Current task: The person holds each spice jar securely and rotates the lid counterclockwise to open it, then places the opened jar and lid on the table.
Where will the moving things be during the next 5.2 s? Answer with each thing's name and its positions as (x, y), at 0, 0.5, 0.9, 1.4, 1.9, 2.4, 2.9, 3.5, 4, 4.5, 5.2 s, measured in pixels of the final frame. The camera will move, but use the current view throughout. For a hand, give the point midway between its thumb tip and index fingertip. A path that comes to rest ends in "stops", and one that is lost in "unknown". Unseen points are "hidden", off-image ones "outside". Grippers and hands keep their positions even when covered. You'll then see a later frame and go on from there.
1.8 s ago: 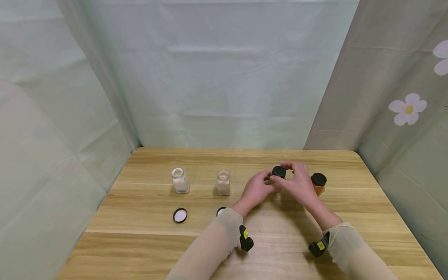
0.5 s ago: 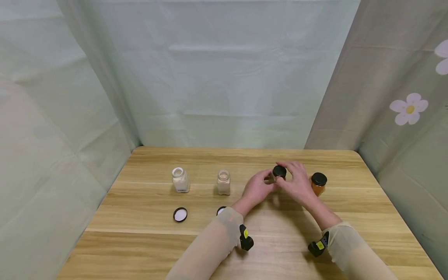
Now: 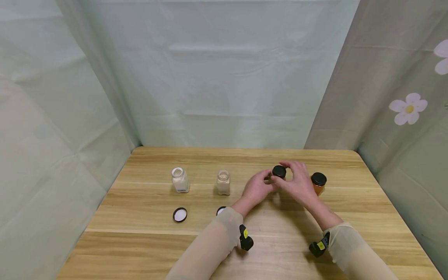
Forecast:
black lid of the brown spice jar: (279, 170) (279, 170) (279, 170) (279, 170) (285, 169) (296, 184) (296, 202) (288, 209) (280, 213) stops
right hand: (269, 170) (269, 172) (269, 172) (270, 170) (275, 169) (286, 184) (286, 203) (277, 210) (272, 214) stops

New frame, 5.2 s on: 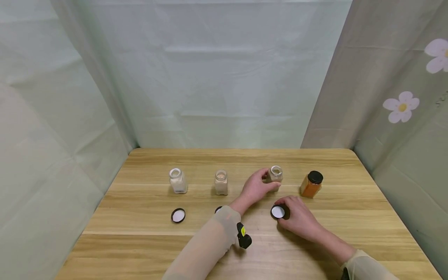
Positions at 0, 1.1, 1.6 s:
left hand: (270, 179) (267, 165) (281, 158)
right hand: (270, 214) (283, 205) (307, 185)

